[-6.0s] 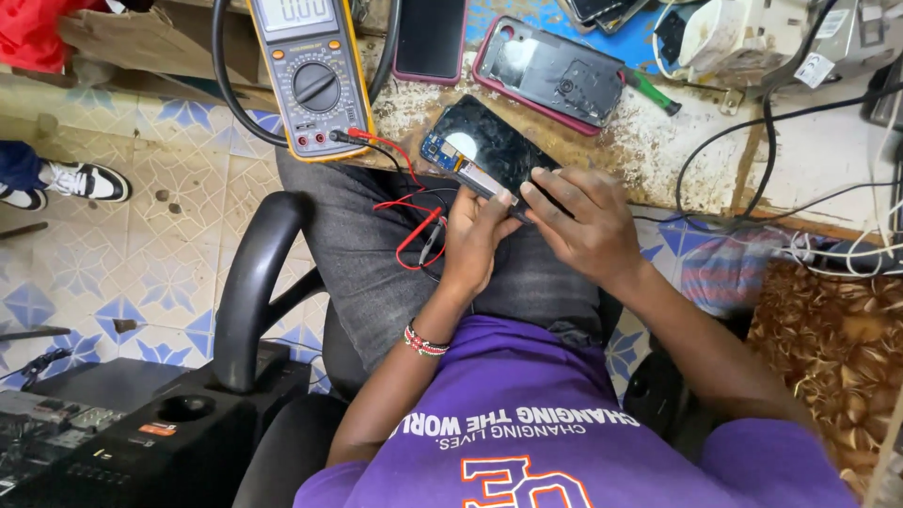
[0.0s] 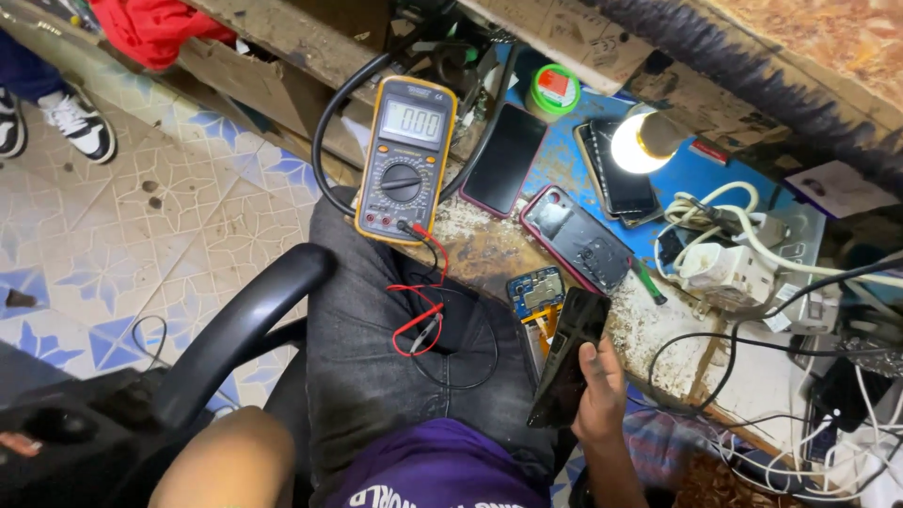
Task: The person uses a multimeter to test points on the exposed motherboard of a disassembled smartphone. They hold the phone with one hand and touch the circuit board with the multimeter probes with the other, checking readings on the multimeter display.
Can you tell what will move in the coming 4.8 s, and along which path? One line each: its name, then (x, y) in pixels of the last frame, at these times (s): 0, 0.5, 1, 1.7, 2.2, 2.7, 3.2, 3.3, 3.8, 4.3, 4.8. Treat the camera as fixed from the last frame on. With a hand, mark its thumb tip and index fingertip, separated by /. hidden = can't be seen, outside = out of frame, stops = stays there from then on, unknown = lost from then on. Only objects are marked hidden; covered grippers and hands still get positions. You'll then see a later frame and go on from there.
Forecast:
opened smartphone body with exposed motherboard: (542, 327) (529, 320) (471, 317) (467, 326) (469, 334) (465, 334) (459, 329) (459, 329) (460, 338) (462, 335) (452, 335)
black phone screen panel: (569, 358) (559, 352) (508, 349) (527, 357) (545, 344) (531, 336) (523, 340) (521, 341) (513, 349) (489, 336) (484, 326)
right hand: (588, 348)/(579, 319) (579, 346)/(561, 323) (522, 335)/(499, 319) (547, 349)/(531, 317) (535, 362)/(538, 291) (521, 346)/(517, 288) (512, 349)/(510, 294) (513, 352)/(509, 295) (510, 339)/(506, 304) (476, 368)/(508, 311) (581, 351)/(589, 336)

